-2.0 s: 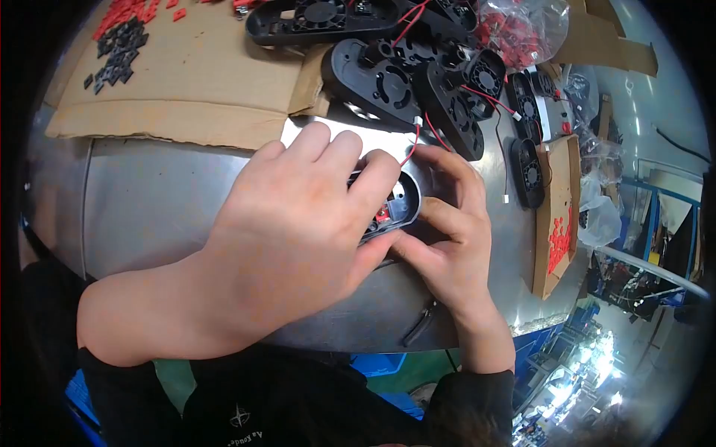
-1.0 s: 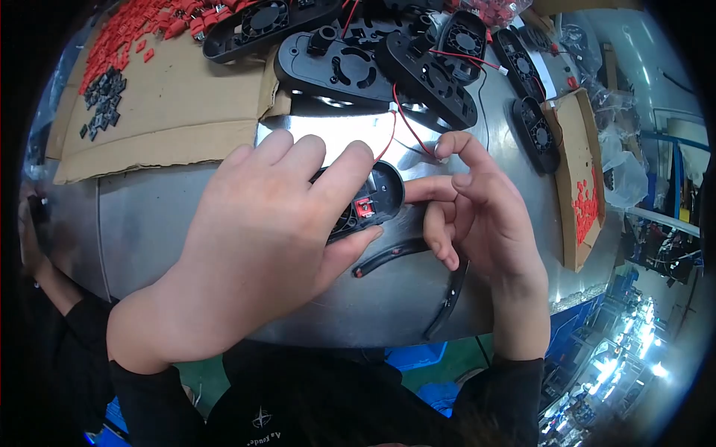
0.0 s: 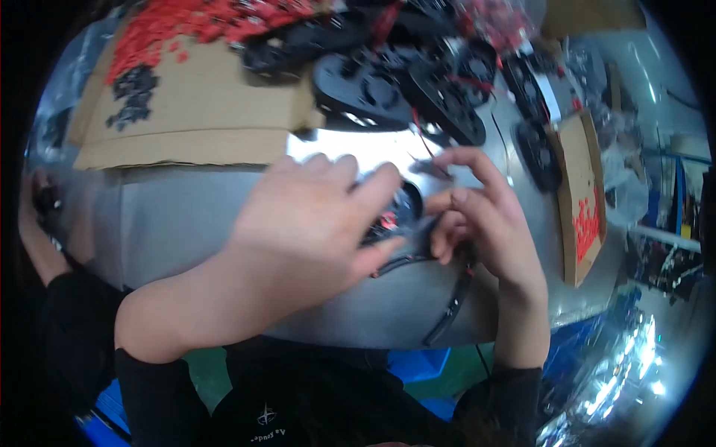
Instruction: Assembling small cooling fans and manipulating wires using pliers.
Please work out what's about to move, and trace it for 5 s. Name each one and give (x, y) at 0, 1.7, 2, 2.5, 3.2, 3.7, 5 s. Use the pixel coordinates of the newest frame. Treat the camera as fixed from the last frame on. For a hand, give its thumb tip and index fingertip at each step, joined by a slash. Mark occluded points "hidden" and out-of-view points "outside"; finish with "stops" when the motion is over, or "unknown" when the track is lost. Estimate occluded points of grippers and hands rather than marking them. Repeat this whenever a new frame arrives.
black oval fan housing with red wire: (386, 215) (388, 221) (391, 224) (393, 217) (397, 219) (403, 219) (404, 223)
black-handled cutting pliers: (441, 276) (441, 276) (441, 276) (441, 276) (441, 276) (439, 295) (487, 257)
small red plastic cap: hidden (453, 236) (449, 223) (399, 229) (402, 227) (408, 223) (409, 230)
left hand: (370, 241)/(380, 182) (390, 247)/(382, 194) (379, 251)/(383, 195) (375, 256)/(389, 193) (371, 257)/(390, 195) (387, 242)/(394, 186) (386, 246)/(392, 193)
right hand: (451, 186)/(438, 162) (459, 243)/(461, 223) (451, 236)/(451, 214) (418, 252)/(409, 231) (414, 285)/(409, 233) (451, 322)/(411, 279) (587, 400)/(524, 215)

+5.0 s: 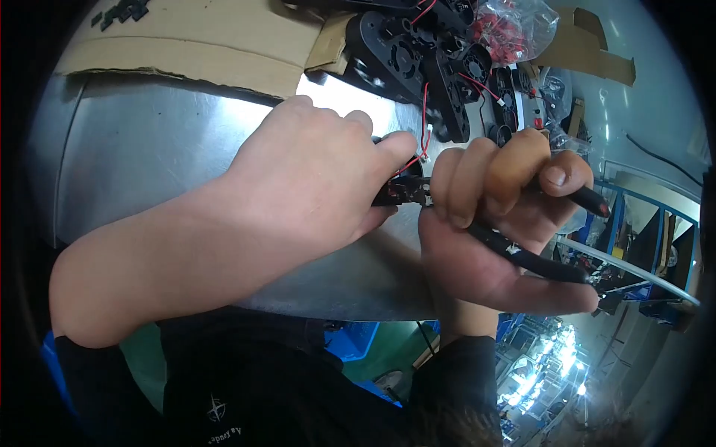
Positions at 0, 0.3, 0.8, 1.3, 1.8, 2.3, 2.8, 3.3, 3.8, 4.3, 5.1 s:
black oval fan housing with red wire: (388, 186) (389, 187) (386, 176) (393, 196) (396, 204) (391, 205) (396, 196) (409, 198) (417, 201) (416, 206) (417, 220)
black-handled cutting pliers: (492, 218) (482, 212) (474, 212) (504, 204) (505, 196) (506, 192) (512, 211) (489, 222) (491, 231) (479, 228) (507, 228)
left hand: (365, 207)/(382, 153) (372, 203)/(377, 159) (378, 202)/(368, 170) (360, 205)/(389, 159) (359, 214)/(370, 173) (361, 215)/(360, 179) (368, 207)/(403, 165) (371, 207)/(396, 166) (387, 191)/(389, 166) (374, 198)/(396, 165) (389, 205)/(394, 182)
right hand: (589, 333)/(558, 176) (565, 369)/(536, 153) (591, 350)/(499, 186) (612, 248)/(517, 224) (604, 195)/(515, 227) (621, 187)/(522, 215) (619, 317)/(561, 195) (561, 363)/(521, 216) (555, 369)/(527, 213) (536, 389)/(515, 219) (600, 252)/(525, 243)

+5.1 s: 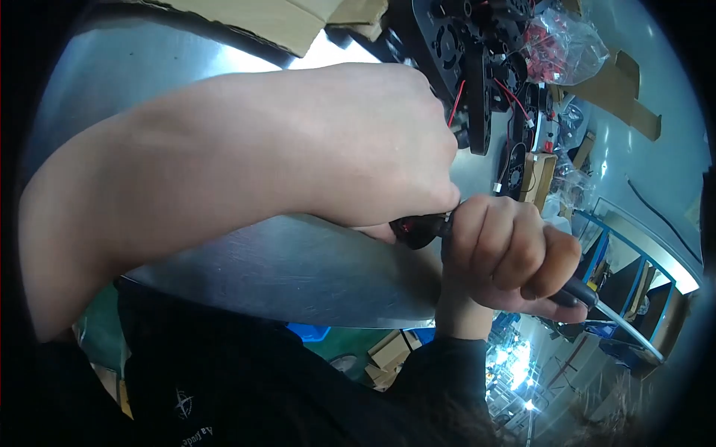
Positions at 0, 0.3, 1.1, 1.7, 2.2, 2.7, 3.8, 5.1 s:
black oval fan housing with red wire: (414, 228) (405, 240) (403, 218) (424, 216) (429, 218) (424, 213) (418, 226) (407, 217)
black-handled cutting pliers: (515, 263) (512, 269) (528, 273) (506, 289) (499, 292) (493, 307) (483, 327) (509, 301)
small red plastic cap: hidden hidden (402, 221) hidden hidden (421, 217) (413, 232) (412, 225)
left hand: (387, 205)/(397, 179) (353, 228)/(372, 192) (366, 219)/(415, 187) (385, 212)/(448, 176) (385, 210)/(450, 175) (384, 217)/(436, 174) (375, 237)/(429, 189) (379, 238)/(442, 188)
right hand: (599, 308)/(532, 286) (604, 305)/(515, 305) (592, 356)/(549, 268) (518, 414)/(556, 287) (513, 419)/(544, 288) (479, 431)/(517, 312) (475, 433)/(505, 330) (537, 398)/(545, 299)

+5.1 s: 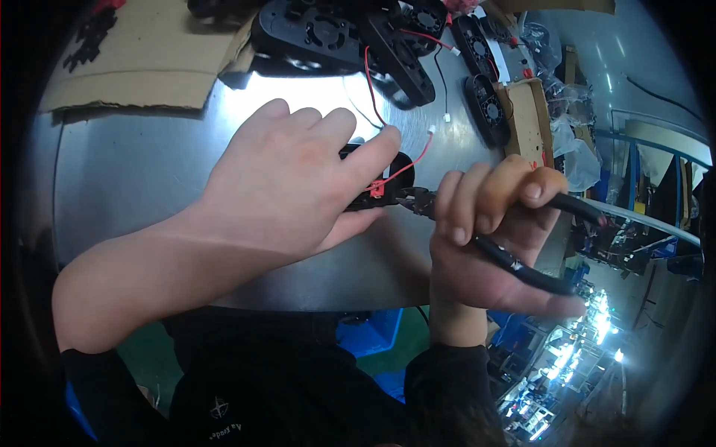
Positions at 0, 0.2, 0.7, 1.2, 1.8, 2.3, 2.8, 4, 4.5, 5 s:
black oval fan housing with red wire: (369, 183) (366, 182) (356, 179) (353, 204) (354, 204) (360, 202) (369, 200) (375, 209) (378, 205) (381, 212)
black-handled cutting pliers: (492, 226) (475, 207) (478, 210) (497, 235) (482, 232) (485, 261) (452, 248) (455, 232) (462, 240) (448, 264)
small red plastic cap: (377, 189) (372, 188) (365, 183) (360, 209) (363, 211) (369, 208) (375, 201) hidden (380, 212) (381, 209)
left hand: (354, 212)/(388, 143) (351, 210)/(381, 137) (347, 208)/(375, 136) (343, 230)/(367, 162) (338, 226)/(365, 167) (356, 226)/(369, 165) (356, 224)/(359, 173) (350, 235)/(373, 165) (347, 237)/(373, 167) (345, 227)/(366, 168)
right hand: (582, 342)/(528, 205) (582, 298)/(516, 182) (575, 226)/(508, 195) (596, 322)/(545, 191) (583, 312)/(507, 226) (557, 377)/(509, 243) (540, 398)/(430, 208) (598, 337)/(487, 181) (590, 364)/(503, 191) (525, 414)/(448, 232)

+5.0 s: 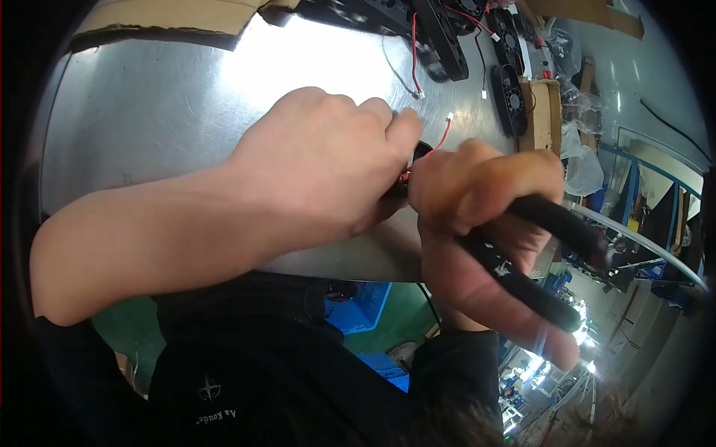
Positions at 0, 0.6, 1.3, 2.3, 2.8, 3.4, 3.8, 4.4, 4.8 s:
black oval fan housing with red wire: (403, 179) (392, 165) (384, 183) (410, 221) (411, 220) (412, 225) (419, 217) (415, 216) (416, 229)
black-handled cutting pliers: (494, 229) (496, 221) (510, 153) (556, 211) (534, 246) (524, 251) (534, 253) (514, 250) (517, 243)
small red plastic cap: (404, 177) (395, 184) (385, 192) (402, 202) (414, 211) (417, 212) (414, 201) (413, 200) hidden
left hand: (362, 190)/(393, 132) (377, 174)/(383, 138) (357, 203)/(390, 142) (366, 237)/(427, 195) (386, 244)/(408, 198) (394, 251)/(391, 198) (399, 244)/(408, 193) (400, 241)/(406, 199) (396, 245)/(392, 207)
right hand: (554, 391)/(496, 198) (601, 286)/(463, 257) (433, 195)/(487, 115) (589, 252)/(624, 162) (573, 337)/(610, 210) (573, 354)/(560, 218) (581, 368)/(617, 249) (554, 379)/(562, 234) (602, 319)/(530, 259)

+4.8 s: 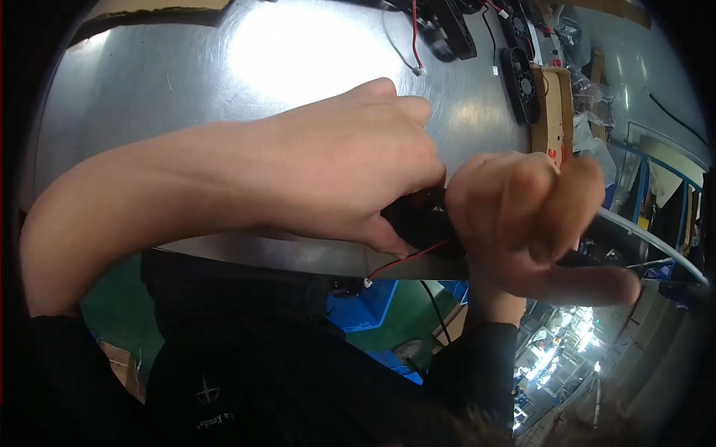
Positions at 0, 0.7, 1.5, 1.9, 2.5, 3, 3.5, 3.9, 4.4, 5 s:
black oval fan housing with red wire: (421, 218) (412, 231) (420, 202) (425, 204) (426, 199) (438, 194) (427, 192) (416, 192) (408, 195) (396, 193)
black-handled cutting pliers: (537, 229) (523, 246) (521, 231) (517, 212) (508, 237) (520, 244) (523, 216) (531, 191) (528, 207) (505, 190)
left hand: (399, 236)/(394, 194) (383, 244)/(380, 210) (390, 228)/(410, 171) (397, 228)/(409, 178) (398, 220)/(394, 177) (408, 215)/(393, 173) (399, 218)/(393, 166) (380, 217)/(393, 169) (371, 215)/(401, 171) (365, 219)/(394, 165)
right hand: (632, 317)/(553, 248) (597, 291)/(530, 293) (544, 370)/(582, 236) (592, 351)/(579, 180) (576, 281)/(528, 229) (553, 339)/(557, 228) (582, 314)/(569, 196) (627, 277)/(571, 156) (612, 312)/(572, 194) (607, 220)/(535, 145)

